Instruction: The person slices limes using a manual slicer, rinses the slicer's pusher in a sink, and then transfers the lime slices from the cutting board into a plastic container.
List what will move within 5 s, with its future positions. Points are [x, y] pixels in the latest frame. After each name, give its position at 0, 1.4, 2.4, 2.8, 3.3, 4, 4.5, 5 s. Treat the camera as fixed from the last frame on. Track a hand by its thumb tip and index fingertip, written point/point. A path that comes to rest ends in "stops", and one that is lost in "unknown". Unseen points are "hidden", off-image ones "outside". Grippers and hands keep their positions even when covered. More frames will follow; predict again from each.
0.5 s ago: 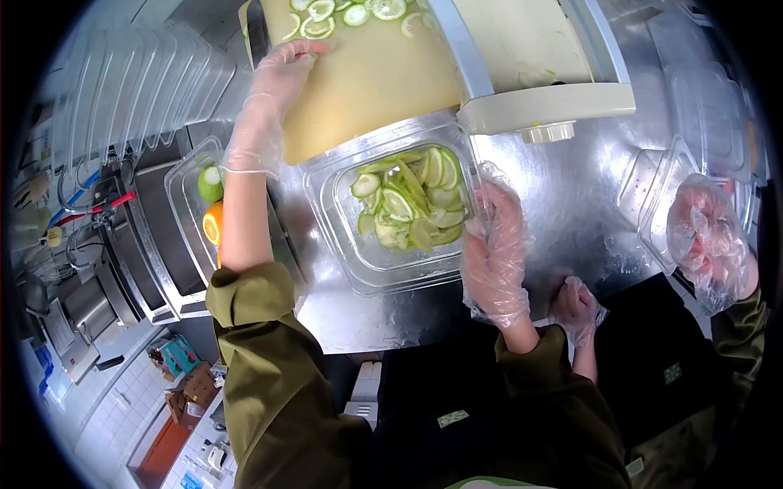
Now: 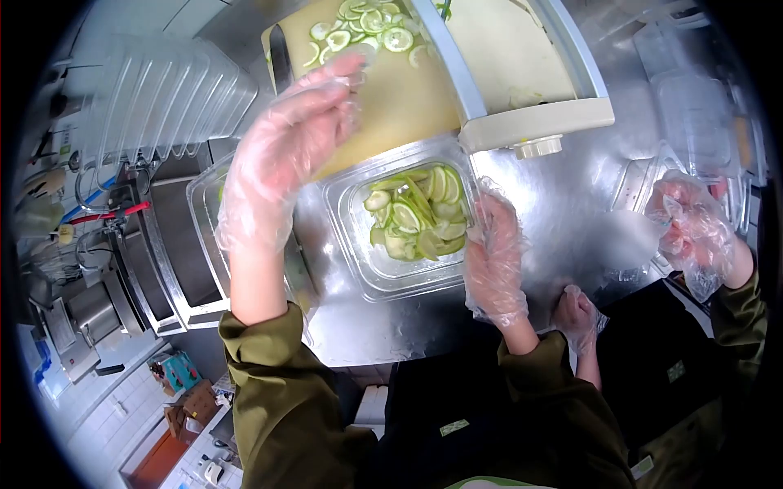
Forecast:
large handful of lime slices: [365, 27] [365, 27] [365, 27] [365, 27] [369, 31] [334, 39] [310, 140] [408, 217]
left hand: [334, 92]/[356, 60] [169, 216]/[175, 210] [235, 266]/[246, 261] [253, 152]/[257, 124] [410, 14]/outside [336, 32]/[336, 14] [272, 89]/[319, 76] [414, 239]/[424, 189]
right hand: [477, 239]/[480, 196] [475, 247]/[479, 212] [460, 244]/[436, 224] [479, 242]/[477, 183] [485, 243]/[479, 179] [485, 244]/[480, 177] [482, 244]/[479, 182] [477, 244]/[479, 181]

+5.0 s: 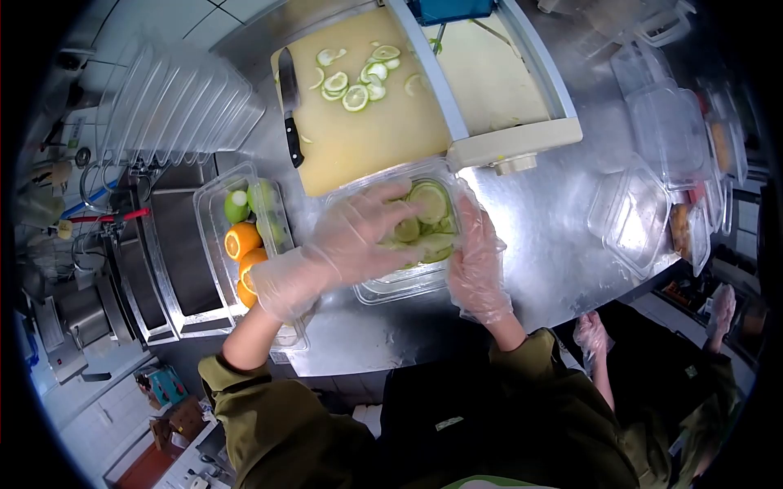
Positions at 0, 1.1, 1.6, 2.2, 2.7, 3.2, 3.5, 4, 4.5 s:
small bunch of lime slices: [343, 89] hidden [354, 73] [392, 223] [392, 223] [392, 223] [392, 223] hidden hidden
bunch of small lime end slices: [377, 76] [377, 76] [377, 76] [377, 76] [386, 81] [382, 89] [339, 76] [386, 236] [386, 236]
left hand: [407, 243]/[416, 199] [414, 87]/[412, 66] [359, 49]/[359, 47] [404, 173]/[403, 149] [387, 45]/[376, 35] [403, 87]/[400, 79] [357, 68]/[352, 77] [390, 142]/[390, 131] [367, 93]/[361, 84]

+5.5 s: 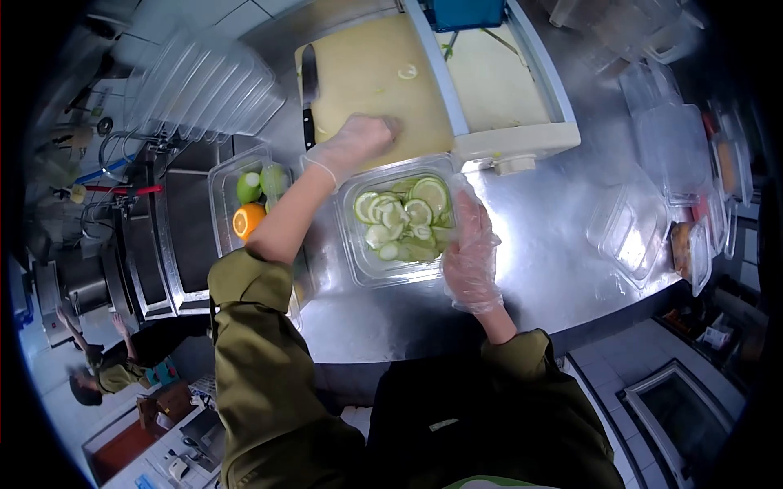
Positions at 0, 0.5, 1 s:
half-moon lime slice: [391, 128] [400, 215] hidden
left hand: [395, 137]/[392, 131] [398, 213]/[402, 194] [411, 71]/[413, 65]

